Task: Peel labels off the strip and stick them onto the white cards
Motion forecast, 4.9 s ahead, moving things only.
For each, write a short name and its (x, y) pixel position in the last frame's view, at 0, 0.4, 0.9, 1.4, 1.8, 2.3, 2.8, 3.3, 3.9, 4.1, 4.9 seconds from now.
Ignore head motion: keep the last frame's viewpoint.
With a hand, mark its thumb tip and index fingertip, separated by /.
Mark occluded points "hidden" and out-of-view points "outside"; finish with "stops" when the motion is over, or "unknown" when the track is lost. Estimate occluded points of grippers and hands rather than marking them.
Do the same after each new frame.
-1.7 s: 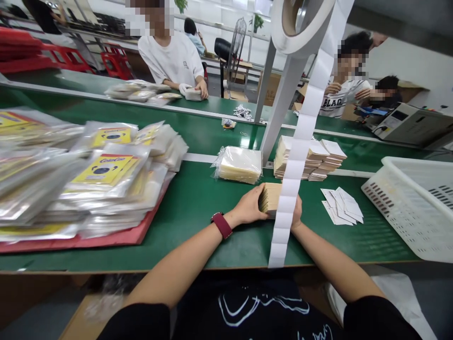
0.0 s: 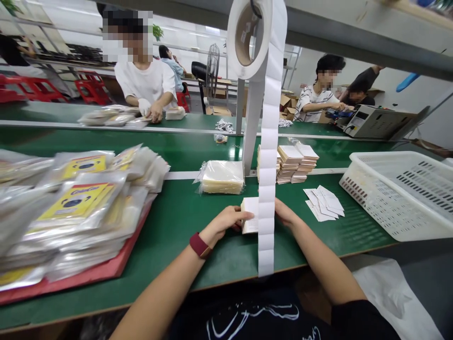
hanging strip of white labels: (268, 161) (268, 161) (268, 161) (267, 171) (270, 173) (270, 149) (270, 162) stops
thick stack of white cards: (253, 215) (252, 225) (255, 227) (255, 227) (255, 227) (255, 227) (255, 218) stops
white sticker label: hidden hidden hidden hidden (278, 73) (287, 146) (269, 190) (259, 216) (261, 216) (261, 216) (270, 203)
left hand: (255, 215)/(251, 216) (255, 223)/(243, 232) (258, 125)/(252, 142) (277, 80)/(287, 63) (287, 39)/(279, 60) (251, 69)/(263, 94) (256, 238)/(250, 214) (255, 240)/(252, 225) stops

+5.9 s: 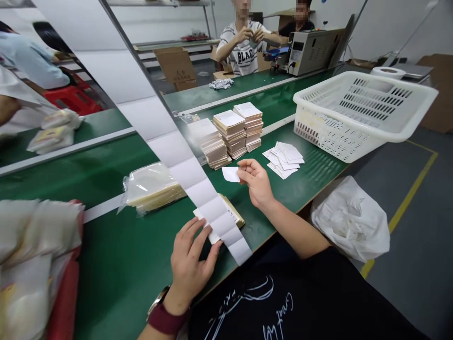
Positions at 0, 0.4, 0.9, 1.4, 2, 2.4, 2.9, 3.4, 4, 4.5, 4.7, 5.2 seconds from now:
thick stack of white cards: (225, 217) (219, 223) (215, 228) (215, 228) (215, 228) (215, 228) (215, 228) (215, 228) (215, 228) (217, 224) (217, 224) (209, 221)
white printed card: hidden hidden (206, 222) (200, 218) (162, 224) (159, 225) (179, 226) (205, 223) (201, 226) hidden hidden hidden
white sticker label: (231, 174) (230, 169) (225, 172) (224, 173) (228, 179) (231, 183) (234, 188) (243, 217) (173, 279) (186, 278) (164, 286) (171, 239)
left hand: (216, 239)/(212, 228) (209, 227)/(199, 213) (209, 226)/(206, 215) (196, 221)/(194, 217) (151, 229)/(155, 232) (148, 233)/(145, 222) (168, 232)/(161, 216) (195, 225)/(190, 210) (192, 238)/(185, 223) (220, 239)/(208, 217) (203, 233)/(187, 214) (207, 219)/(205, 210)
right hand: (236, 171)/(239, 165) (236, 175)/(240, 163) (232, 178)/(234, 168) (231, 180)/(233, 170) (232, 181)/(237, 173) (231, 184)/(237, 175) (236, 194)/(242, 180) (252, 213)/(257, 200) (218, 234)/(220, 207) (244, 245)/(239, 222) (248, 222)/(245, 200) (238, 199)/(236, 196)

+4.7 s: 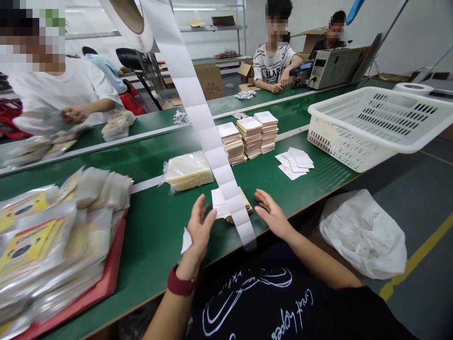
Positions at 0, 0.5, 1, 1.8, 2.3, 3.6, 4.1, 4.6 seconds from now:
thick stack of white cards: (230, 205) (224, 201) (174, 208) (165, 210) stops
thin stack of white cards: hidden hidden hidden hidden (146, 201) (237, 179) (235, 182) (242, 182)
white sticker label: (186, 241) (195, 209) (133, 217) (155, 241) (115, 249) (210, 201) (214, 204) hidden
left hand: (219, 209)/(207, 194) (223, 198)/(221, 192) (168, 203)/(171, 197) (164, 213)/(155, 205) (140, 212)/(140, 206) (234, 187)/(228, 176) (235, 188)/(227, 173) (237, 185)/(232, 176)
right hand: (256, 206)/(255, 190) (249, 187)/(248, 186) (192, 190)/(189, 196) (181, 200)/(183, 200) (185, 199)/(186, 197) (233, 185)/(235, 173) (242, 183)/(235, 168) (253, 175)/(254, 176)

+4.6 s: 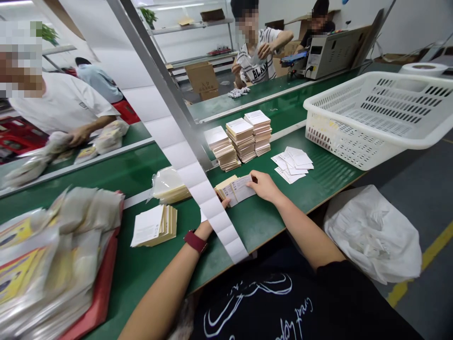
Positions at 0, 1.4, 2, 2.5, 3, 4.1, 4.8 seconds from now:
thin stack of white cards: (236, 191) hidden hidden (232, 209) (237, 206) (234, 203) (237, 202)
white sticker label: hidden (183, 227) (193, 226) (261, 174) (261, 183) (242, 203) (245, 204)
left hand: (230, 196)/(226, 184) (179, 204)/(185, 199) (200, 208)/(200, 207) (221, 221)/(207, 202) (238, 222)/(231, 200) (236, 227)/(241, 210) (241, 228)/(246, 210)
right hand: (247, 183)/(248, 184) (186, 227)/(194, 217) (196, 221)/(204, 219) (265, 179)/(263, 179) (270, 183)/(267, 184) (247, 197)/(247, 202) (242, 197)/(250, 197)

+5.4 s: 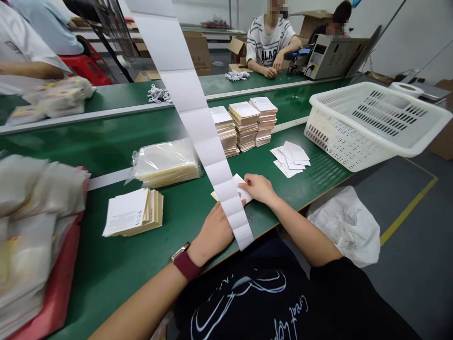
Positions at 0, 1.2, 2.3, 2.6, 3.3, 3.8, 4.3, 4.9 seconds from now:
hanging strip of white labels: (205, 142) (205, 142) (187, 131) (188, 141) (200, 142) (197, 149) (203, 148) (203, 149)
white printed card: (240, 188) (268, 182) stops
white printed card: hidden (240, 191) (240, 191) (240, 191) (240, 191) (240, 191) (240, 189) (246, 182)
white sticker label: hidden hidden (215, 195) (241, 224) (244, 191) (242, 192) (243, 193) (248, 187)
left hand: (240, 219)/(248, 202) (234, 213)/(243, 198) (217, 188)/(221, 203) (212, 187)/(219, 197) (244, 232)/(242, 203) (245, 232)/(242, 201) (248, 231)/(246, 200) (244, 228)/(243, 205)
right hand: (240, 185)/(246, 189) (265, 177)/(269, 171) (226, 195)/(222, 200) (247, 217)/(245, 220) (245, 184)/(245, 185) (244, 186)/(243, 188) (240, 187)/(247, 187) (255, 177)/(256, 179)

